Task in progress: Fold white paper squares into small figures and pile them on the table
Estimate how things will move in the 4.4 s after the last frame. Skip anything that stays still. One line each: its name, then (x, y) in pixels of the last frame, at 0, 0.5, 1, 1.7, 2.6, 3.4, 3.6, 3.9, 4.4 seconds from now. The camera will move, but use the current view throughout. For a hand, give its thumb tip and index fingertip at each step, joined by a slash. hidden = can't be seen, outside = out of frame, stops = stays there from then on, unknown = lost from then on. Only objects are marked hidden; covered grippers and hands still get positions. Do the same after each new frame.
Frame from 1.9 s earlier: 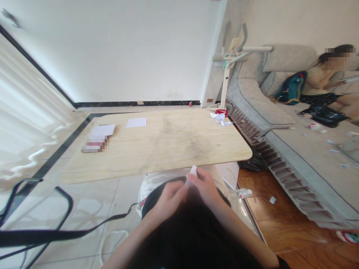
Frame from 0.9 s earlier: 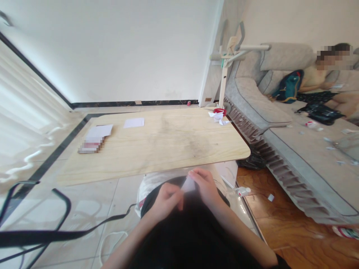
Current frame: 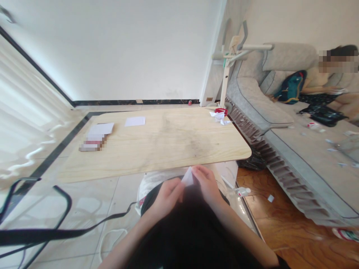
left hand: (185, 182)/(182, 200) (187, 183)/(183, 200) (185, 181)/(182, 200) (180, 175)/(179, 183) (181, 175)/(182, 177) (181, 181)/(184, 172) (181, 182)/(183, 173) (184, 182)/(185, 176) (181, 180)/(183, 173)
right hand: (192, 168)/(192, 179) (191, 170)/(189, 178) (186, 173)/(189, 180) (188, 177)/(188, 167) (186, 175)/(186, 176) (186, 176)/(186, 179) (185, 178)/(185, 178) (184, 180)/(184, 177) (186, 177)/(185, 175)

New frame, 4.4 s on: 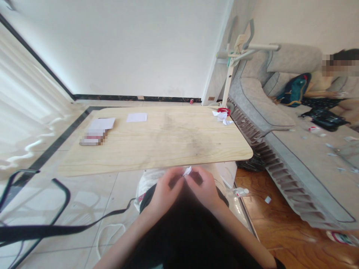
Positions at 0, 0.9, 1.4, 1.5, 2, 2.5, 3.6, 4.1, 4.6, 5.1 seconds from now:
small folded white paper: (187, 172) (185, 172) (181, 170) (181, 171) (183, 172) (182, 174) (178, 178) (175, 174) (178, 176) (180, 181)
left hand: (182, 178)/(184, 171) (180, 177)/(183, 179) (179, 177)/(179, 183) (179, 177)/(179, 182) (181, 178)/(181, 178) (180, 175)/(180, 172) (184, 175)/(184, 182) (177, 175)/(180, 171) (176, 176)/(178, 170) (176, 180)/(182, 173)
right hand: (187, 176)/(186, 174) (189, 175)/(187, 178) (187, 174)/(185, 176) (187, 174)/(186, 178) (188, 176)/(188, 182) (188, 178)/(187, 184) (186, 177)/(181, 173) (188, 176)/(187, 167) (185, 181)/(180, 177) (181, 184)/(177, 178)

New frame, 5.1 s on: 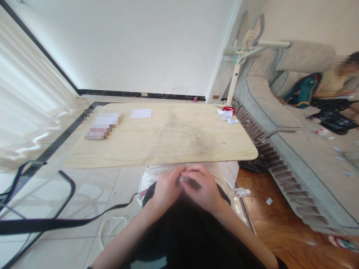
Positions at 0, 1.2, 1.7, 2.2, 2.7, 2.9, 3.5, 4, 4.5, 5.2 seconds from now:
small folded white paper: (183, 178) (187, 173) (187, 174) (189, 174) (190, 182) (190, 185) (192, 189) (191, 189) (190, 174) (187, 177)
left hand: (179, 177)/(186, 171) (184, 177)/(188, 167) (184, 177)/(187, 170) (186, 180)/(189, 169) (189, 182)/(188, 184) (189, 186)/(188, 187) (191, 188)/(190, 191) (189, 188)/(187, 189) (185, 179)/(189, 168) (182, 180)/(186, 172)
right hand: (185, 181)/(181, 175) (193, 176)/(188, 174) (192, 178)/(189, 178) (194, 177)/(190, 176) (194, 181)/(191, 180) (194, 184)/(190, 183) (195, 188)/(194, 190) (195, 188)/(192, 190) (195, 182)/(191, 183) (194, 181)/(188, 180)

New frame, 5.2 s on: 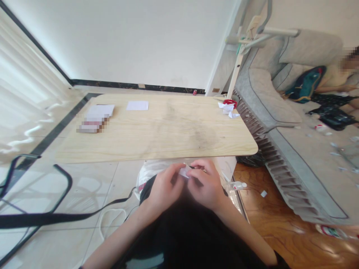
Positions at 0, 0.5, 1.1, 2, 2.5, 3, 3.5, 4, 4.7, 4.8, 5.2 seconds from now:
left hand: (180, 176)/(185, 167) (180, 177)/(187, 170) (183, 174)/(186, 172) (183, 175)/(185, 172) (180, 173)/(186, 169) (185, 173)/(185, 166) (184, 171)/(182, 165) (179, 171)/(178, 170) (183, 176)/(184, 167) (185, 176)/(184, 166) (183, 174)/(186, 173)
right hand: (193, 176)/(187, 176) (192, 177)/(186, 179) (187, 181)/(184, 178) (188, 177)/(184, 176) (194, 173)/(190, 173) (193, 174)/(188, 176) (193, 172)/(193, 163) (190, 172)/(188, 165) (190, 171)/(192, 167) (190, 171)/(192, 168) (189, 169)/(190, 166)

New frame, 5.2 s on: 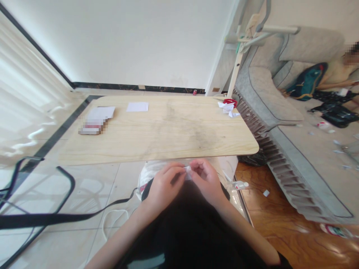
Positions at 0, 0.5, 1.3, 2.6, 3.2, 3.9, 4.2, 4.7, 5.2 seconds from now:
left hand: (183, 174)/(187, 173) (183, 175)/(186, 175) (183, 174)/(187, 174) (184, 175)/(185, 175) (185, 175)/(188, 176) (187, 171)/(188, 176) (185, 171)/(186, 173) (188, 174)/(189, 177) (178, 164)/(178, 169)
right hand: (189, 169)/(190, 166) (190, 171)/(189, 166) (188, 171)/(188, 166) (190, 174)/(187, 165) (192, 175)/(188, 166) (191, 171)/(191, 164) (188, 169)/(186, 170) (193, 165)/(192, 168) (185, 176)/(187, 181)

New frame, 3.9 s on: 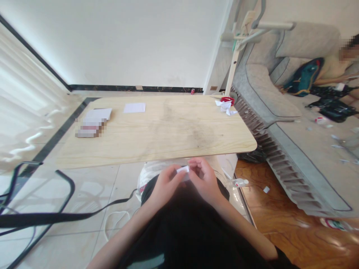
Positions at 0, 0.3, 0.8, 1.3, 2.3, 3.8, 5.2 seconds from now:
small folded white paper: (183, 172) (183, 172) (187, 168) (179, 171) (183, 165) (186, 180) (188, 180)
left hand: (185, 170)/(186, 175) (183, 170)/(185, 173) (187, 174)/(188, 176) (176, 164)/(176, 169) (181, 171)/(182, 181) (184, 183)/(180, 194) (187, 181)/(185, 198)
right hand: (190, 171)/(189, 164) (186, 169)/(185, 169) (192, 164)/(190, 167) (184, 176)/(185, 180) (185, 168)/(189, 176) (191, 175)/(191, 177) (191, 173)/(191, 175)

